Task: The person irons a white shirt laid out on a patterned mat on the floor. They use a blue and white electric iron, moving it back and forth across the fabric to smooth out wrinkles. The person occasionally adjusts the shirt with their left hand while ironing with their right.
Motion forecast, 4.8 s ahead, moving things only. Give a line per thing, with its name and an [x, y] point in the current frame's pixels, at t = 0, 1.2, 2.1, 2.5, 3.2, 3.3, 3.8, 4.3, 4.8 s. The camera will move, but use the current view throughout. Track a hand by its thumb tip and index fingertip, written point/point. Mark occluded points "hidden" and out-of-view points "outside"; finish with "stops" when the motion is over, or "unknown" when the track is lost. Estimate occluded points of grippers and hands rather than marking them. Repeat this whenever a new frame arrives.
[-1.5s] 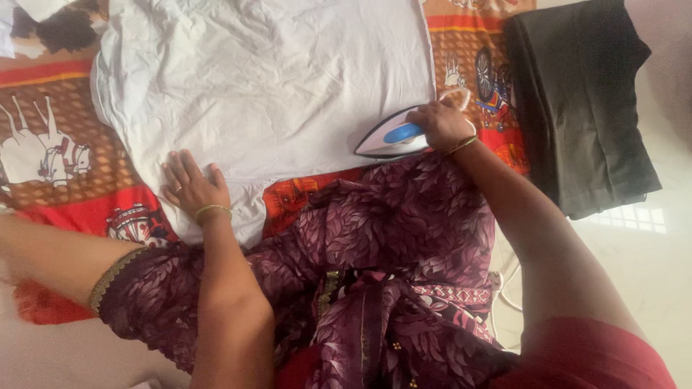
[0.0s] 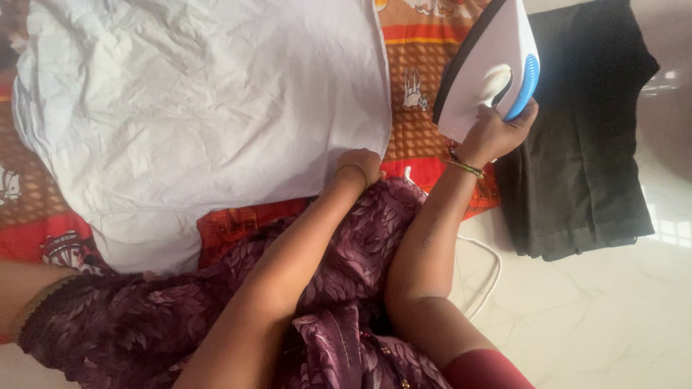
blue and white electric iron: [489, 70] [476, 72] [472, 71] [468, 70] [406, 74] [384, 84] [308, 120] [315, 160] [365, 155]
left hand: [383, 174]/[372, 168] [383, 160]/[379, 159] [365, 147]/[367, 138] [372, 171]/[371, 136] [387, 175]/[399, 165] [365, 176]/[372, 166] [178, 232]/[144, 220] [196, 234]/[156, 218] [196, 242]/[160, 226]
right hand: [487, 107]/[511, 92] [477, 98]/[500, 80] [475, 98]/[499, 82] [472, 96]/[495, 79] [414, 95]/[436, 83] [391, 99]/[416, 82] [313, 117]/[325, 100] [322, 161]/[325, 141] [378, 161]/[379, 146]

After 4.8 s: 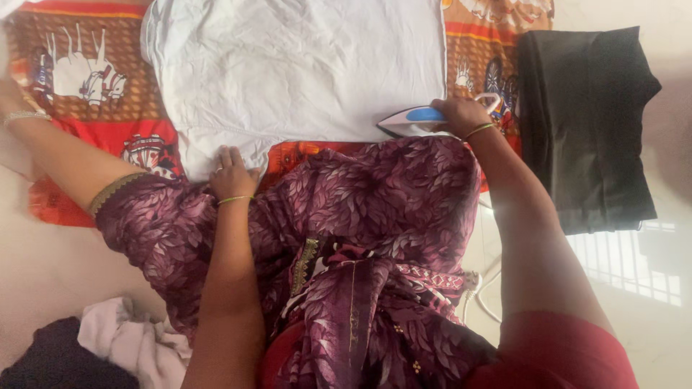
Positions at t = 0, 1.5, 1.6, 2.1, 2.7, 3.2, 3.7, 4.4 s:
blue and white electric iron: [422, 119] [397, 57] [400, 57] [402, 47] [429, 31] [425, 1] outside [450, 55]
left hand: [257, 170]/[232, 148] [387, 161]/[403, 146] [381, 165]/[400, 151] [383, 162]/[402, 147] [387, 165]/[403, 147] [387, 159]/[404, 143] stops
right hand: [433, 125]/[435, 113] [394, 63]/[420, 44] [396, 70]/[420, 50] [405, 62]/[427, 41] [426, 52]/[450, 36] [424, 14]/outside outside [447, 64]/[473, 44]

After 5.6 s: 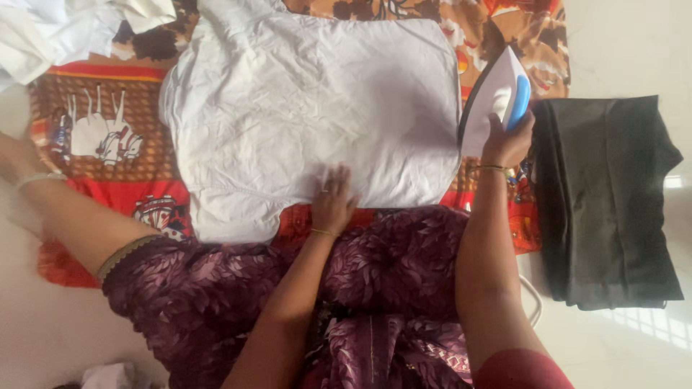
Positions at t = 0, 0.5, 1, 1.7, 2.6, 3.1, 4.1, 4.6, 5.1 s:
blue and white electric iron: [495, 104] [359, 115] [346, 89] [345, 76] [356, 46] [302, 76] [310, 77] [319, 42] [331, 73]
left hand: [361, 196]/[349, 167] [330, 207]/[320, 180] [337, 209]/[333, 181] stops
right hand: [489, 113]/[520, 109] [361, 122]/[382, 91] [357, 105]/[355, 76] [347, 95]/[348, 56] [364, 58]/[366, 20] [320, 79]/[303, 51] [328, 85]/[315, 53] [337, 46]/[324, 8] [349, 79]/[337, 45]

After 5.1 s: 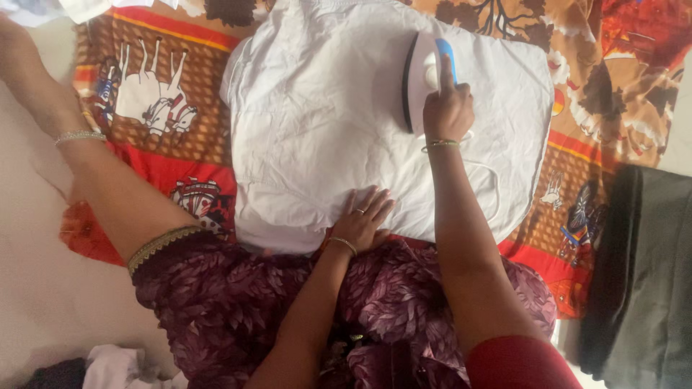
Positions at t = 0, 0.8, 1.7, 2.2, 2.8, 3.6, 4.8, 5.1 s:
blue and white electric iron: [429, 81] [362, 104] [383, 138] [382, 48] [392, 160] [326, 55] [276, 142] [279, 145]
white shirt: [384, 128] [384, 128] [384, 128] [384, 128] [384, 128] [384, 128] [397, 122] [398, 121]
left hand: [391, 229]/[392, 197] [391, 227]/[393, 196] [392, 226]/[395, 196] [392, 225]/[392, 193] [371, 246]/[366, 228] [274, 179]/[264, 164] [261, 178]/[264, 171] [261, 182]/[264, 173]
right hand: [446, 94]/[449, 53] [388, 113]/[371, 77] [406, 155]/[394, 117] [406, 55]/[391, 7] [416, 175]/[402, 136] [337, 50]/[328, 7] [299, 140]/[260, 108] [305, 151]/[267, 115]

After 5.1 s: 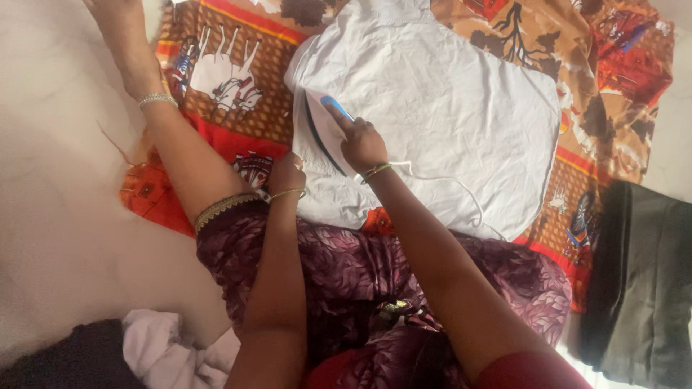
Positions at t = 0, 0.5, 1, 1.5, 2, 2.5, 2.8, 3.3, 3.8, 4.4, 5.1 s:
blue and white electric iron: [332, 130] [327, 106] [330, 61] [323, 97] [316, 80] [329, 151] [345, 171] [365, 50] [366, 23] [401, 46] [358, 40]
white shirt: [424, 128] [423, 116] stops
left hand: [297, 171]/[299, 164] [300, 161]/[296, 155] [298, 160]/[298, 156] [297, 162]/[297, 159] [297, 156]/[295, 156] [295, 159]/[285, 152] [290, 159]/[279, 151] [292, 162]/[284, 160] [294, 160]/[292, 161] stops
right hand: [352, 138]/[328, 102] [348, 116]/[327, 75] [348, 68]/[337, 20] [343, 108]/[323, 62] [332, 83]/[314, 40] [352, 157]/[323, 131] [376, 169]/[347, 148] [385, 57]/[373, 11] [389, 17]/outside [412, 37]/outside [370, 34]/outside

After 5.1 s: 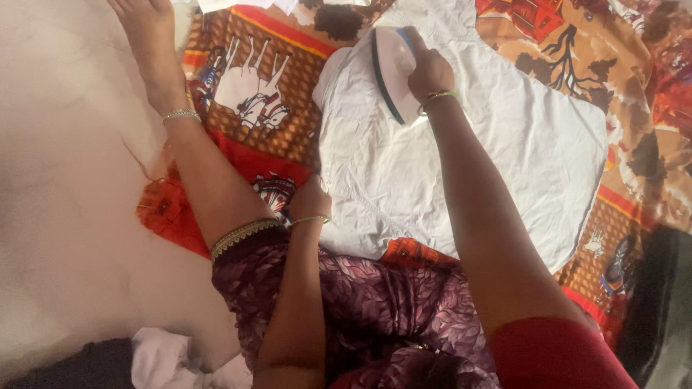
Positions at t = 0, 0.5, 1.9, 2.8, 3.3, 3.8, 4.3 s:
blue and white electric iron: [399, 71] [397, 84] [384, 69] [400, 66] [413, 73] [424, 67] [450, 48]
right hand: [413, 65]/[408, 28] [413, 72]/[413, 39] [403, 60]/[397, 25] [409, 69]/[422, 36] [416, 80]/[432, 39] [434, 73]/[447, 31] [470, 37]/[477, 31]

